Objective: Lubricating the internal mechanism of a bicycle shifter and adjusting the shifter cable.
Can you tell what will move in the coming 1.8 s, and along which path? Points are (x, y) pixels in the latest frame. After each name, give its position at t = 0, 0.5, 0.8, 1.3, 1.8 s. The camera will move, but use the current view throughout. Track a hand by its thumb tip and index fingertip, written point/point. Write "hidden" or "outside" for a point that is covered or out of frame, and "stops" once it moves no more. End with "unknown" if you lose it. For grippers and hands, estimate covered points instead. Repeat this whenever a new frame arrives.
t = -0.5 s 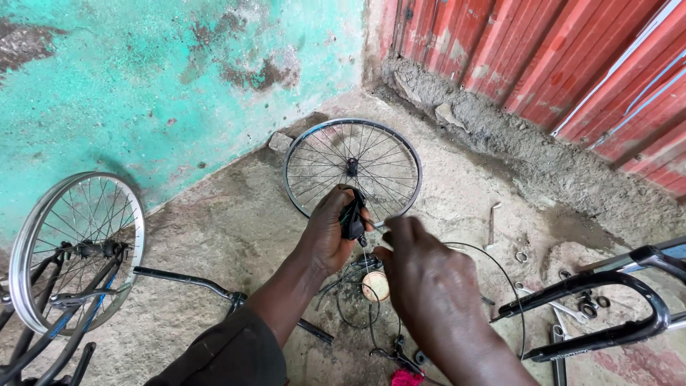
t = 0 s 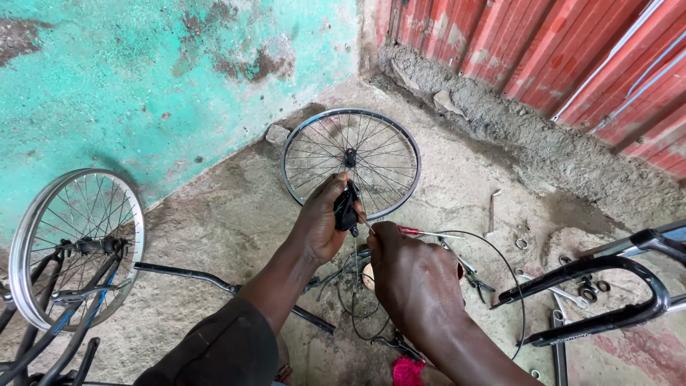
black bicycle shifter with cable: (345, 210) (344, 204) (339, 195) (367, 203) (370, 203)
small thin screwdriver: (371, 228) (378, 222) (387, 206) stops
left hand: (342, 182)/(348, 176) (336, 179)/(343, 174) (323, 169)/(336, 170) (350, 182)/(371, 184) (354, 182)/(373, 185)
right hand: (378, 238)/(381, 240) (387, 226)/(392, 222) (392, 220)/(393, 207) (395, 218)/(390, 202) (393, 219)/(389, 201)

